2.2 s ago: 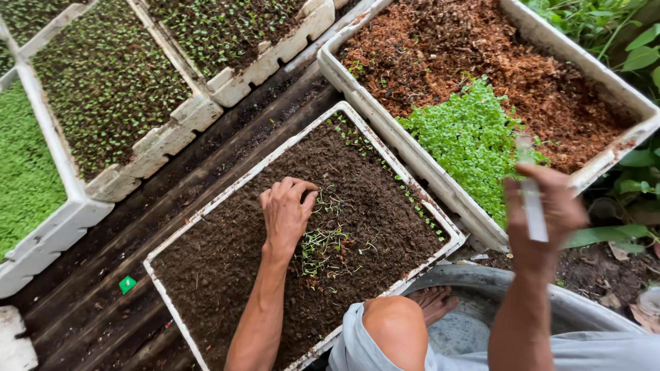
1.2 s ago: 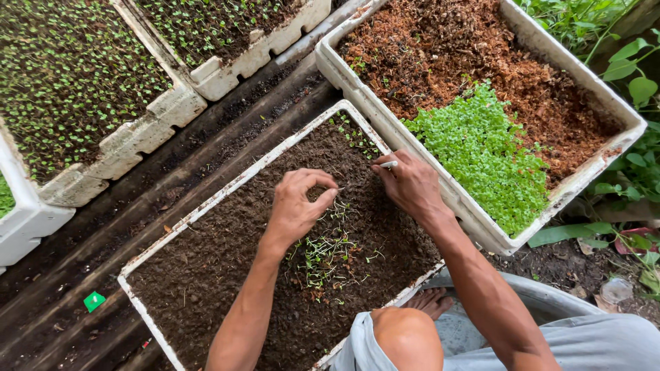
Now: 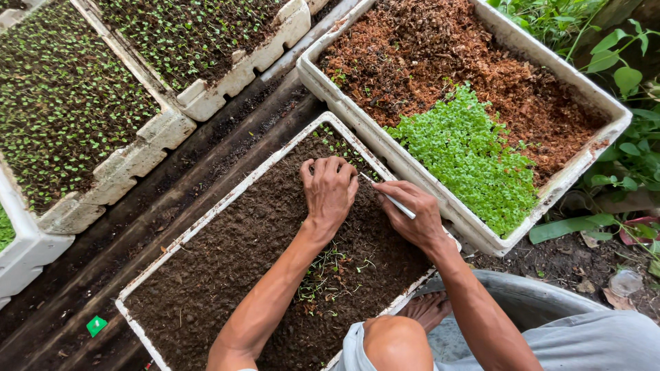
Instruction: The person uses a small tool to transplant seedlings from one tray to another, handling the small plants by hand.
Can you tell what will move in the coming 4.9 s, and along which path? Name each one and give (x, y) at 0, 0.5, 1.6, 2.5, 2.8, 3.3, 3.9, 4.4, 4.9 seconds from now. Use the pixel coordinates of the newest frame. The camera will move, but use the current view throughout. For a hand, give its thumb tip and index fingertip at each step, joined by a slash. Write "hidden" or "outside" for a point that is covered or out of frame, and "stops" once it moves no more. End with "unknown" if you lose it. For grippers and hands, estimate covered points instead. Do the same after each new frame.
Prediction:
white pen-like transplanting tool: (392, 199) (389, 195) (404, 207) (410, 206) (407, 207) (412, 206) (385, 175) (369, 168) (371, 170)
left hand: (353, 178)/(352, 176) (350, 181)/(351, 176) (329, 211)/(331, 204) (310, 191)/(318, 183) (308, 193)/(316, 177) (311, 193)/(313, 171) (319, 194)/(320, 170) (334, 185)/(336, 161) (340, 188)/(342, 164)
right hand: (379, 195)/(372, 188) (378, 193)/(372, 186) (390, 206)/(380, 198) (396, 204)/(388, 195) (393, 205)/(386, 195) (395, 203)/(388, 194) (375, 177)/(373, 175) (363, 176)/(368, 177) (364, 180)/(371, 180)

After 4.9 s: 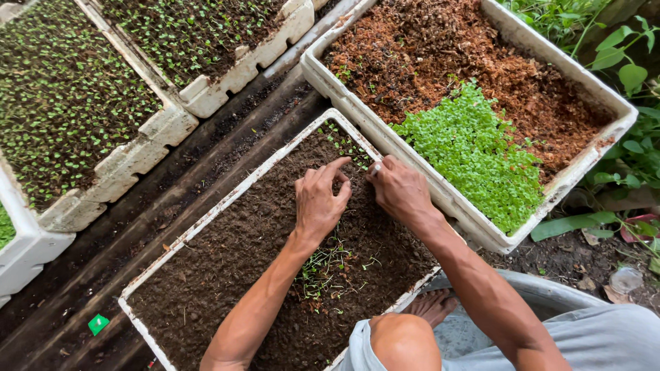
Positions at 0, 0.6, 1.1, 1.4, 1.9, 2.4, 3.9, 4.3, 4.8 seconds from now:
white pen-like transplanting tool: (376, 167) (419, 199) (404, 198) (403, 198) (395, 193) (415, 199) (485, 211) (417, 156) (402, 172)
left hand: (346, 186)/(348, 161) (361, 184)/(368, 159) (363, 181)/(370, 156) (356, 177)/(361, 160) (362, 190)/(365, 185) (325, 187)/(334, 182) (323, 211)/(319, 209) (356, 180)/(352, 178) (358, 198)/(358, 195)
right hand: (370, 177)/(377, 177) (401, 190)/(395, 182) (393, 196)/(385, 189) (390, 194)/(385, 188) (384, 190)/(378, 186) (402, 198)/(391, 190) (459, 209)/(452, 199) (408, 165)/(399, 160) (390, 177)/(391, 176)

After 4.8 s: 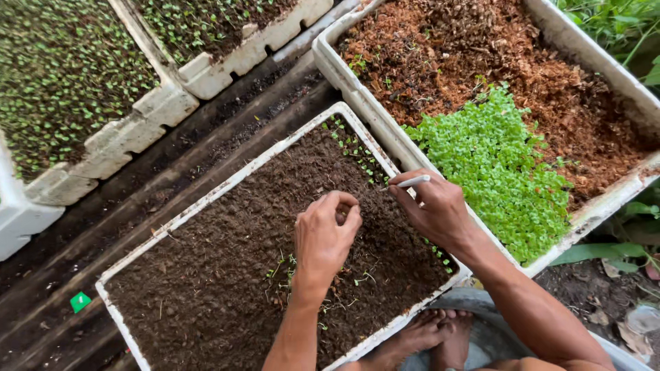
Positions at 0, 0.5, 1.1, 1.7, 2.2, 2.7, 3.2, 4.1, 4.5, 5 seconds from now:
white pen-like transplanting tool: (408, 182) (398, 180) (383, 183) (431, 216) (416, 227) (412, 223) (405, 212) (429, 227) (431, 227) (436, 221)
left hand: (354, 207)/(355, 204) (348, 197)/(350, 196) (358, 188)/(355, 191) (368, 191)/(362, 194) (372, 190)/(370, 194) (362, 179)/(363, 179) (375, 207)/(378, 202) (315, 213)/(328, 214) (321, 210)/(327, 211) (332, 181)/(341, 171)
right hand: (394, 187)/(395, 186) (385, 184)/(386, 185) (382, 191)/(386, 192) (407, 211)/(402, 200) (404, 226)/(396, 216) (398, 219)/(392, 212) (392, 209)/(391, 207) (414, 224)/(401, 214) (417, 225)/(405, 214) (421, 218)/(409, 208)

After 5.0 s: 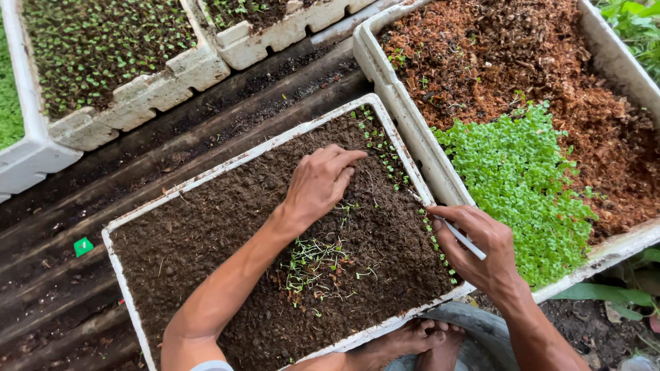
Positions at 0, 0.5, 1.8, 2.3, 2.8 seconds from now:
white pen-like transplanting tool: (451, 227) (451, 211) (413, 192) (466, 221) (441, 236)
tiny green seedling: hidden hidden (389, 190) (411, 194) hidden
left hand: (351, 172)/(362, 163) (378, 206)/(367, 197) (373, 195)/(371, 193) (389, 195)/(387, 194) (393, 199)/(390, 198)
right hand: (436, 221)/(426, 209) (431, 207)/(424, 196) (405, 194)/(404, 190) (446, 210)/(438, 200) (429, 230)/(420, 219)

